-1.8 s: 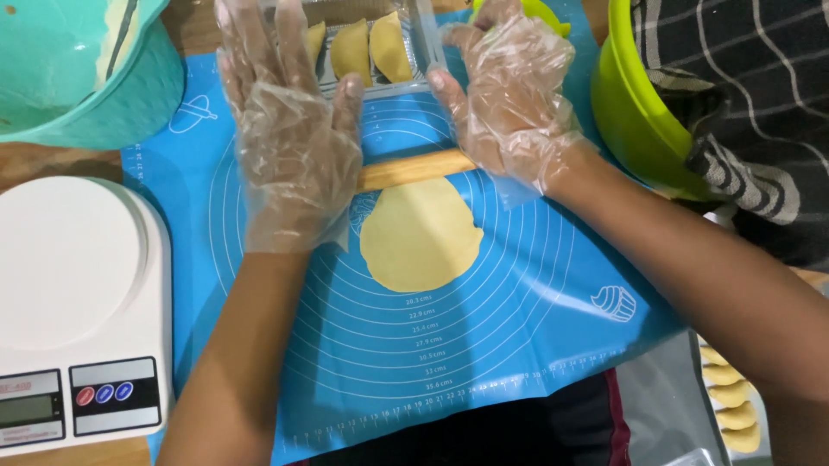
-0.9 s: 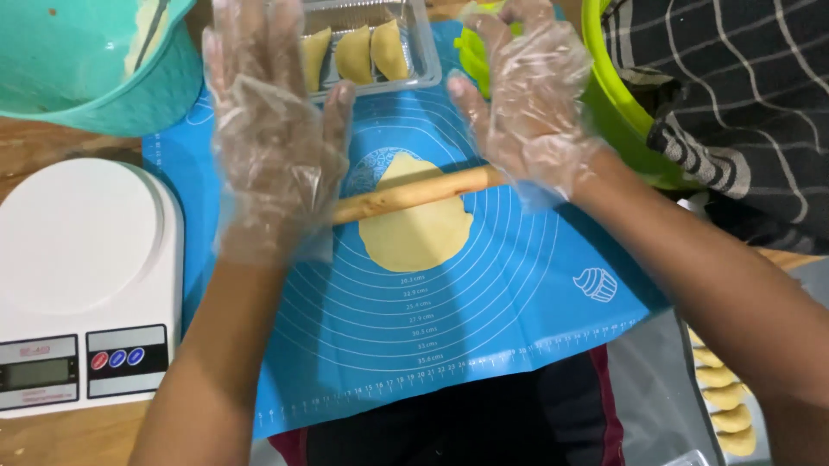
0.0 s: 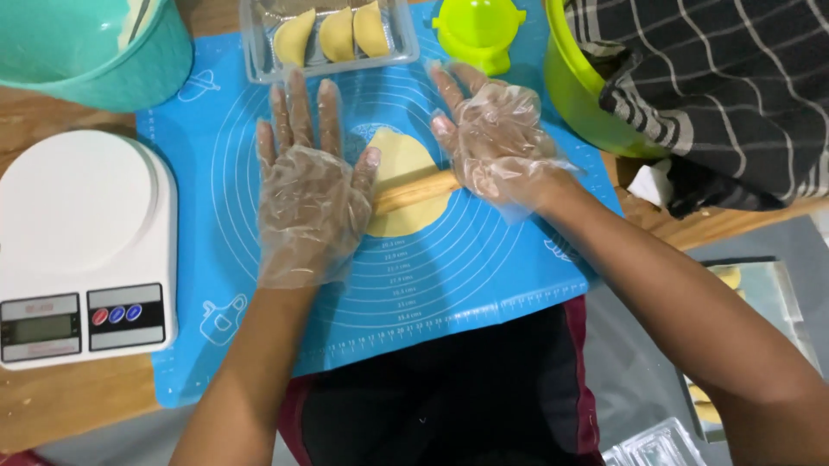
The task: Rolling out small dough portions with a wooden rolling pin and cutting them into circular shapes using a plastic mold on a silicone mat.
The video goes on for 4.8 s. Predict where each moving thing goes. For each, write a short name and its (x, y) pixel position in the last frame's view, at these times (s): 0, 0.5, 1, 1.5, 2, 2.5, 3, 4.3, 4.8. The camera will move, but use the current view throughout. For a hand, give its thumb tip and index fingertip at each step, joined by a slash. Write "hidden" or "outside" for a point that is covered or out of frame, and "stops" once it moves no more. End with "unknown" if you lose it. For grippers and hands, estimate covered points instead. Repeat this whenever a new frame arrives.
wooden rolling pin: (412, 192) (416, 215) (423, 231) (434, 246) (440, 252) (462, 268) (497, 306) (516, 119) (516, 119)
flat sheet of pale dough: (404, 181) (404, 181) (404, 181) (404, 181) (404, 181) (404, 181) (404, 181) (409, 201) (406, 218)
left hand: (369, 146)/(322, 82) (367, 199)/(341, 123) (362, 225)/(340, 165) (373, 254)/(345, 196) (386, 271)/(351, 213) (396, 299)/(367, 240) (353, 188)/(342, 157) (393, 149)/(399, 145) (380, 176)/(383, 176)
right hand: (441, 122)/(436, 66) (472, 155)/(456, 103) (506, 168)/(477, 122) (481, 211)/(483, 147) (494, 213)/(492, 160) (511, 227)/(506, 184) (574, 288)/(565, 262) (526, 195)/(537, 139) (423, 224)/(425, 216)

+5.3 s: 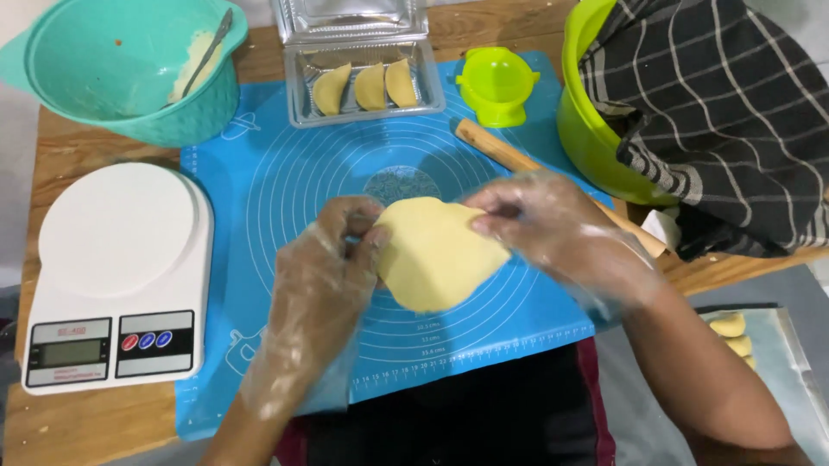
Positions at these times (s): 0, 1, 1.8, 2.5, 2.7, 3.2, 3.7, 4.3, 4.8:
wooden rolling pin: (554, 185) (537, 180) (421, 217) (414, 189) (415, 187) (413, 168) (418, 190) (408, 161) (417, 192)
flat sheet of pale dough: (435, 252) (422, 234) stops
left hand: (381, 232)/(381, 211) (465, 315)/(457, 266) (390, 178)/(356, 109) (367, 125)/(315, 62) (358, 114)/(303, 56) (341, 77)/(282, 28) (354, 120)/(297, 63) (344, 69)/(285, 20) (351, 138)/(305, 77)
right hand: (472, 228)/(464, 213) (566, 213)/(565, 185) (460, 170)/(472, 106) (453, 119)/(468, 59) (447, 109)/(468, 51) (449, 73)/(467, 24) (453, 109)/(472, 60) (445, 66)/(457, 36) (463, 123)/(501, 54)

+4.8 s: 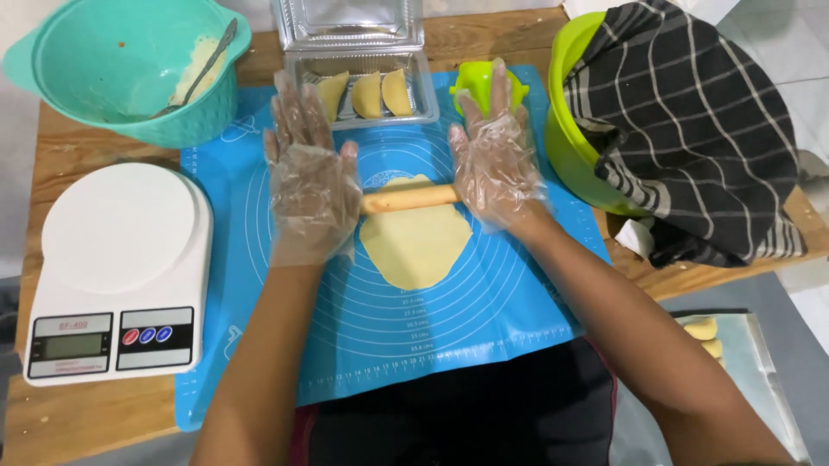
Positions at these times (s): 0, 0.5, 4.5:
wooden rolling pin: (409, 198) (415, 223) (466, 272)
left hand: (347, 144)/(305, 85) (381, 225)/(351, 181) (451, 346)/(411, 282)
right hand: (454, 132)/(491, 69) (466, 191)/(460, 155) (518, 229)/(507, 167)

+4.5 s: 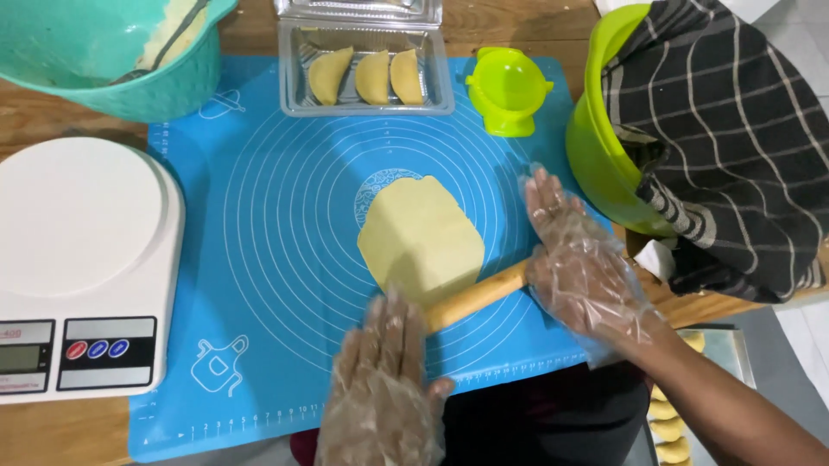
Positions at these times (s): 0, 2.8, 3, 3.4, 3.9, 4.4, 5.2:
wooden rolling pin: (477, 296) (461, 229) (460, 251) (460, 277) (450, 282) (411, 291) (388, 319)
left hand: (455, 381)/(414, 306) (401, 135)/(435, 128) (381, 130)/(421, 111) (425, 134)/(465, 117) (481, 177)/(491, 113) (445, 171)/(433, 102) (385, 199)/(379, 126)
right hand: (535, 250)/(529, 180) (540, 158)/(500, 155) (498, 272)/(488, 229) (482, 298)/(466, 253) (447, 287)/(448, 224) (392, 332)/(419, 253) (342, 369)/(358, 297)

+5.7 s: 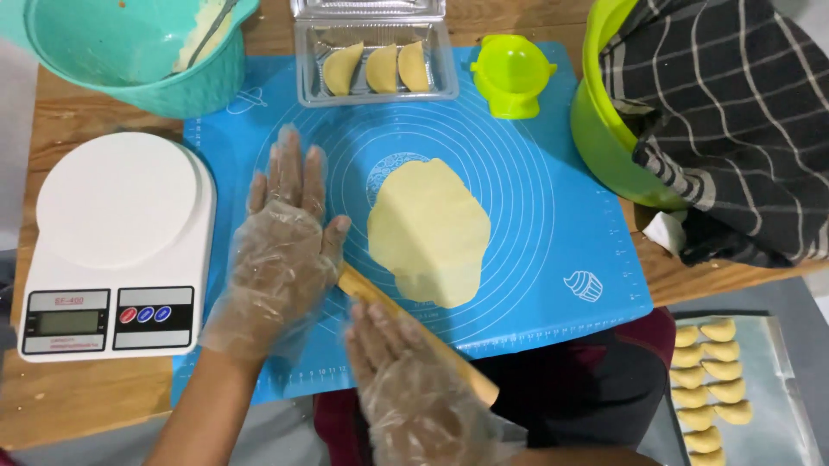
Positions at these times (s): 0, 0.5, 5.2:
wooden rolling pin: (389, 313) (425, 251) (416, 158)
left hand: (344, 215)/(315, 147) (404, 183)/(387, 116) (395, 107)/(358, 32)
right hand: (383, 366)/(357, 318) (435, 271)/(455, 189) (431, 103)/(440, 37)

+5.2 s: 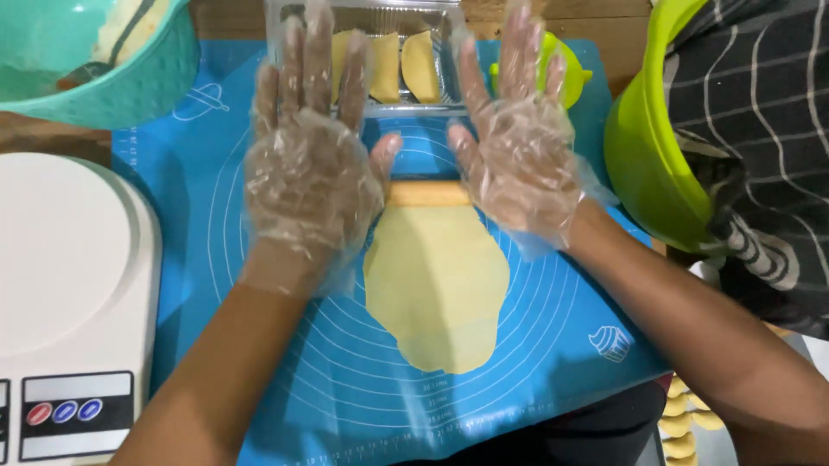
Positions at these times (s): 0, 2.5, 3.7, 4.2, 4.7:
wooden rolling pin: (425, 193) (433, 241) (455, 352) (431, 233) (428, 252)
left hand: (401, 128)/(356, 26) (375, 228)/(340, 165) (422, 412)/(366, 340) (372, 173)/(341, 78) (333, 231)/(314, 130)
right hand: (446, 121)/(463, 38) (524, 171)/(497, 123) (522, 369)/(513, 289) (495, 173)/(500, 91) (492, 203)/(488, 127)

